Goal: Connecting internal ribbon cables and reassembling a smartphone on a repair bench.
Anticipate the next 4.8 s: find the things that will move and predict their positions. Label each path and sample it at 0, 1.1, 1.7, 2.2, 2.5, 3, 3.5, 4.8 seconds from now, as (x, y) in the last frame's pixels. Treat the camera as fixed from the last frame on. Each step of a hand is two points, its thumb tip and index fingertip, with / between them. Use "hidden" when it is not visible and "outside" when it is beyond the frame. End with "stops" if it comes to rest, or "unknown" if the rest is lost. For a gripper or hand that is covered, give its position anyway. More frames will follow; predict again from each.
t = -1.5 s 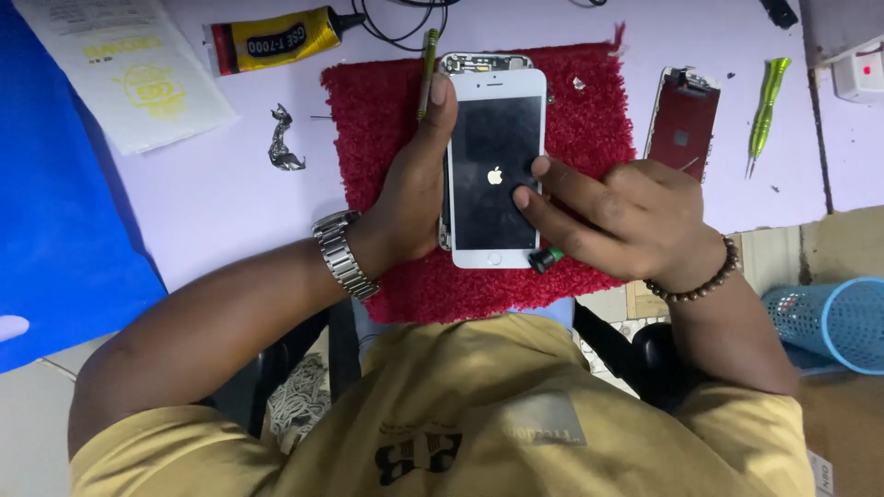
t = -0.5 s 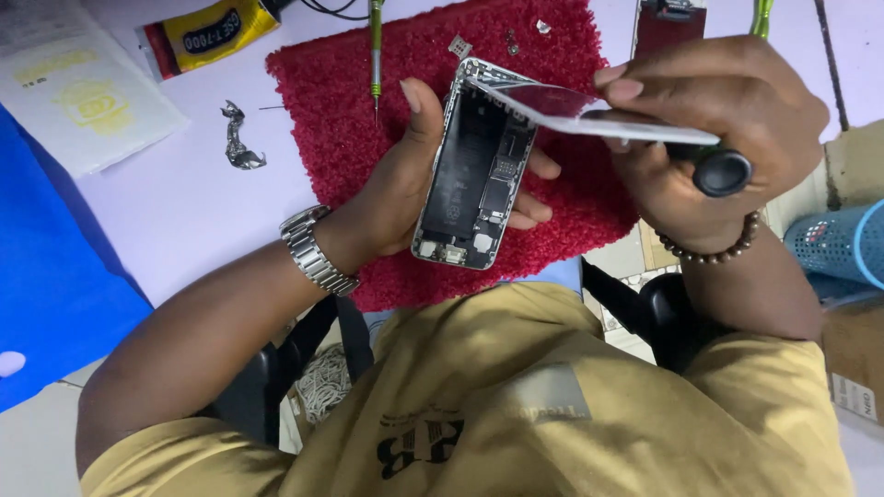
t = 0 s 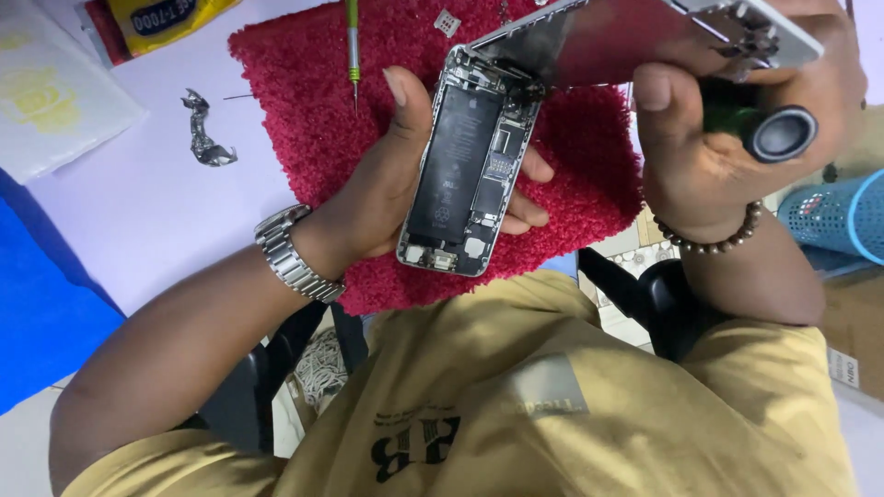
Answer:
open smartphone body with battery: (470, 163) (457, 147) (449, 140) (444, 140) (449, 139) stops
white phone screen with home button: (642, 34) (651, 22) (646, 15) (658, 8) (666, 6) (656, 6) (647, 15) (625, 48)
green screwdriver with black cap: (746, 117) (684, 87) (691, 74) (724, 61) (724, 64) (706, 64) (691, 69) (668, 93)
left hand: (394, 83)/(543, 166) (383, 73)/(534, 116) (380, 79)/(526, 137) (380, 77)/(515, 120) (378, 73)/(526, 121) (378, 74)/(526, 122) (380, 77)/(525, 121) (375, 64)/(532, 125)
right hand: (658, 83)/(659, 68) (602, 48)/(615, 66) (611, 43)/(639, 44) (643, 36)/(733, 1) (642, 38)/outside (626, 41)/(709, 39) (607, 42)/(641, 43) (584, 66)/(616, 53)

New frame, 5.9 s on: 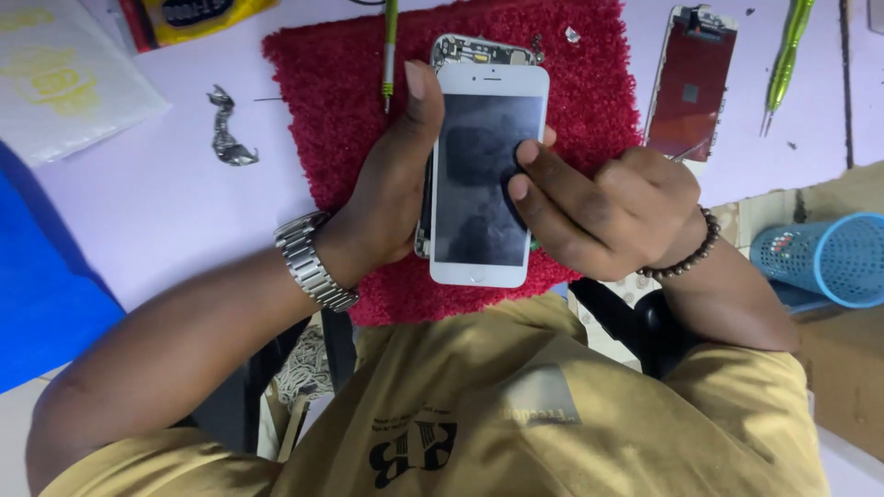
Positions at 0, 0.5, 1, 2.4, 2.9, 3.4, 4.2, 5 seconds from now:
open smartphone body with battery: (477, 52) (468, 25) (455, 21) (454, 30) (463, 44) (469, 48) stops
white phone screen with home button: (486, 175) (467, 164) (466, 157) (470, 159) (474, 170) stops
green screwdriver with black cap: (536, 244) (522, 286) hidden (626, 203) stops
left hand: (413, 77)/(522, 87) (370, 51)/(540, 119) (369, 51)/(513, 97) (374, 62)/(496, 38) (377, 72)/(513, 70) (389, 78)/(515, 76) (395, 77)/(533, 94) (393, 72)/(520, 76)
right hand: (519, 173)/(520, 184) (508, 234)/(498, 231) (503, 277)/(496, 274) (488, 281)/(479, 270) (484, 281)/(472, 273) (483, 276)/(472, 270) (484, 275)/(472, 268) (489, 279)/(471, 268)

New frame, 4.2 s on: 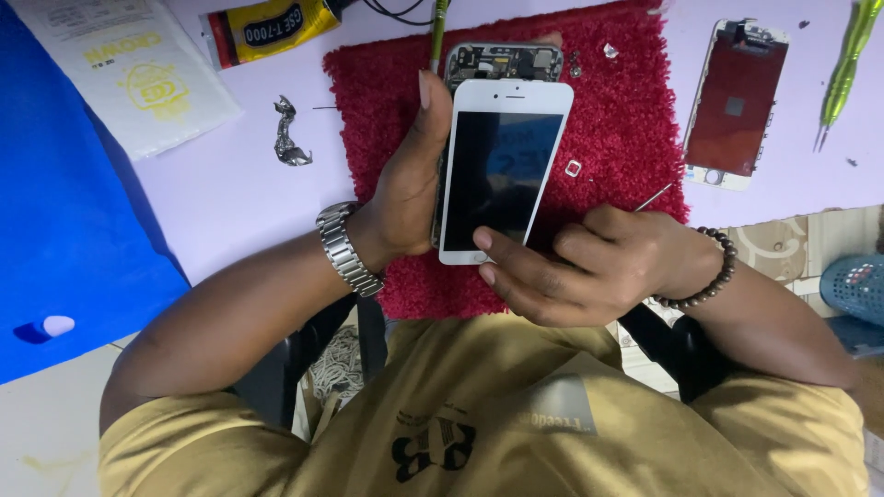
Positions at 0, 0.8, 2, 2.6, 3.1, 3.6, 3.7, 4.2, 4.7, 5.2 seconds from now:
open smartphone body with battery: (503, 62) (501, 61) (496, 207) (482, 148) (460, 116) (459, 126) (461, 128) (469, 125) (480, 127) (482, 126)
white phone screen with home button: (500, 171) (499, 170) (565, 160) (542, 159) (520, 141) (514, 128) (515, 132) (521, 140) (523, 155) (523, 154)
green screwdriver with black cap: (644, 206) (642, 206) (655, 302) (607, 321) (608, 288) (607, 220) (599, 230) (588, 248) (586, 254) (561, 273)
left hand: (426, 87)/(556, 103) (425, 83)/(545, 87) (498, 136)/(519, 47) (518, 203)/(506, 50) (507, 172)/(557, 87) (448, 83)/(571, 98) (446, 88)/(567, 98) (508, 166)/(555, 89) (524, 159)/(574, 119) (529, 189)/(556, 99)
right hand: (502, 272)/(491, 264) (507, 276)/(490, 264) (626, 264)/(635, 206) (582, 234)/(585, 242) (566, 241)/(600, 215) (569, 175)/(584, 155) (596, 167)/(582, 159) (558, 192)/(577, 173) (556, 200)/(581, 194) (578, 190)/(571, 206)

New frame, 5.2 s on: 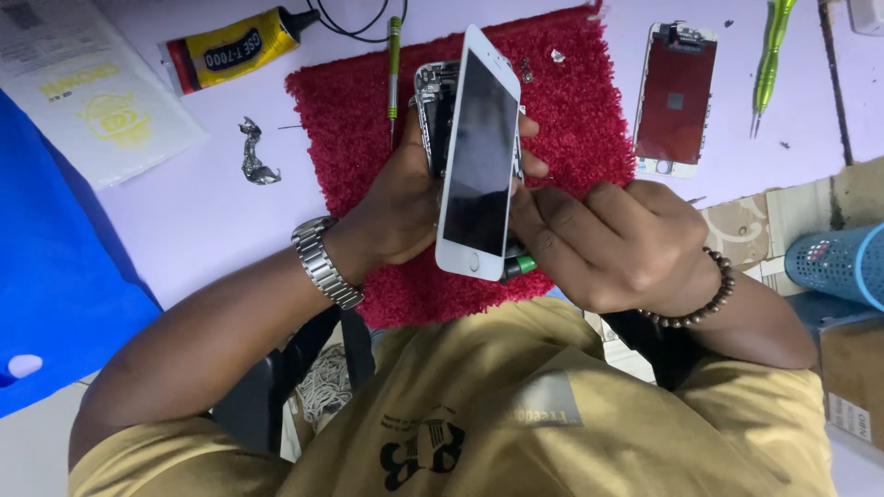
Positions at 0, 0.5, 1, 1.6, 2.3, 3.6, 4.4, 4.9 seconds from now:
open smartphone body with battery: (439, 131) (446, 138) (444, 137) (426, 253) (406, 261) stops
white phone screen with home button: (479, 155) (487, 161) (488, 159) (433, 199) (400, 228) (428, 196) stops
green screwdriver with black cap: (525, 264) (521, 272) (532, 273) (504, 258) (423, 276) (388, 256) (395, 252) (451, 250)
left hand: (487, 187)/(506, 102) (494, 190)/(518, 115) (501, 179)/(512, 114) (432, 225)/(376, 152) (345, 206)/(339, 164) (369, 215)/(376, 198) stops
right hand: (532, 184)/(528, 200) (527, 200)/(540, 227) (515, 190)/(503, 188) (475, 210)/(445, 183) (440, 261)/(417, 210) (410, 200)/(437, 210) (417, 205)/(451, 216) (456, 220)/(501, 221)

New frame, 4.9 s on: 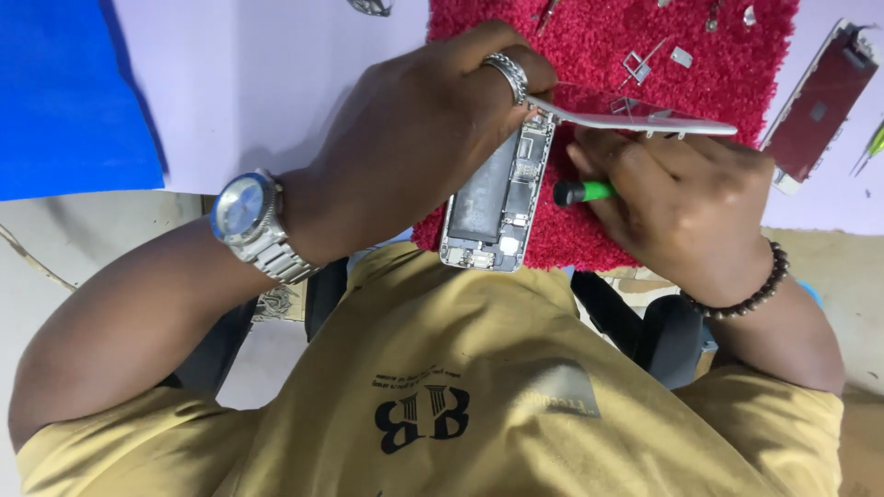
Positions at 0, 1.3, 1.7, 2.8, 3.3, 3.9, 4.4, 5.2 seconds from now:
white phone screen with home button: (628, 110) (622, 97) (630, 48) (628, 62) (630, 61) (629, 61) (634, 66) (633, 75)
green screwdriver with black cap: (594, 191) (606, 197) (645, 155) hidden hidden (653, 98) stops
left hand: (528, 110)/(544, 86) (557, 74)/(539, 74) (537, 60)/(462, 75) (530, 61)/(463, 72) (528, 54)/(538, 32) (526, 54)/(530, 40) stops
right hand: (572, 156)/(628, 176) (582, 170)/(578, 148) (590, 135)/(597, 112) (553, 117)/(532, 103) (574, 124)/(549, 107) (570, 137)/(545, 114) (570, 143)/(548, 117) (572, 177)/(556, 151)

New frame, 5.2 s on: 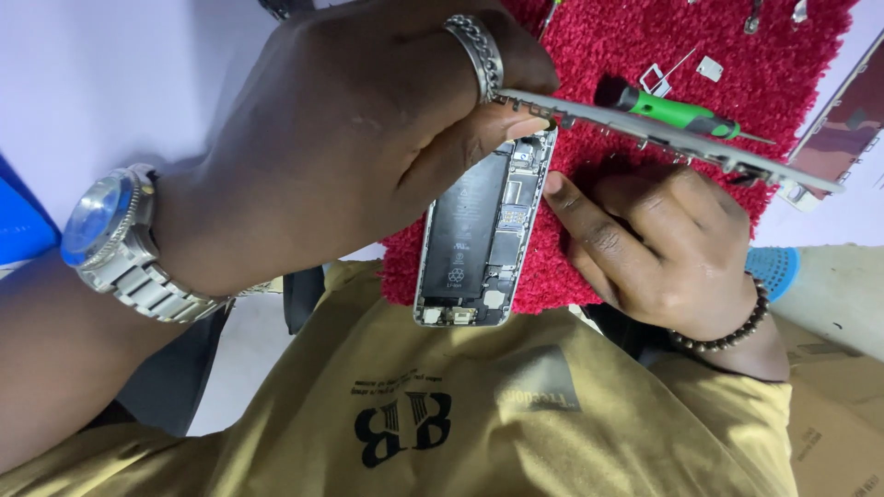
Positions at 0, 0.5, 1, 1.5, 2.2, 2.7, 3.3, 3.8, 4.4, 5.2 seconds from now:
white phone screen with home button: (666, 138) (666, 126) (657, 206) (652, 221) (661, 191) (672, 149) (675, 99) (670, 105) (677, 94) hidden
left hand: (522, 109)/(531, 71) (534, 105)/(534, 66) (538, 141)/(539, 120) (546, 115)/(523, 129) (548, 140)/(542, 114) (550, 120)/(494, 104) (537, 117)/(429, 117) (541, 115)/(436, 122) (541, 111)/(441, 117) unknown
right hand: (571, 213)/(553, 182) (572, 207)/(552, 178) (565, 213)/(559, 183) (574, 223)/(564, 178) (541, 160)/(562, 141) (540, 135)/(551, 155) (571, 142)/(575, 199) (565, 143)/(570, 212) (551, 136)/(588, 176) (576, 130)/(561, 155)

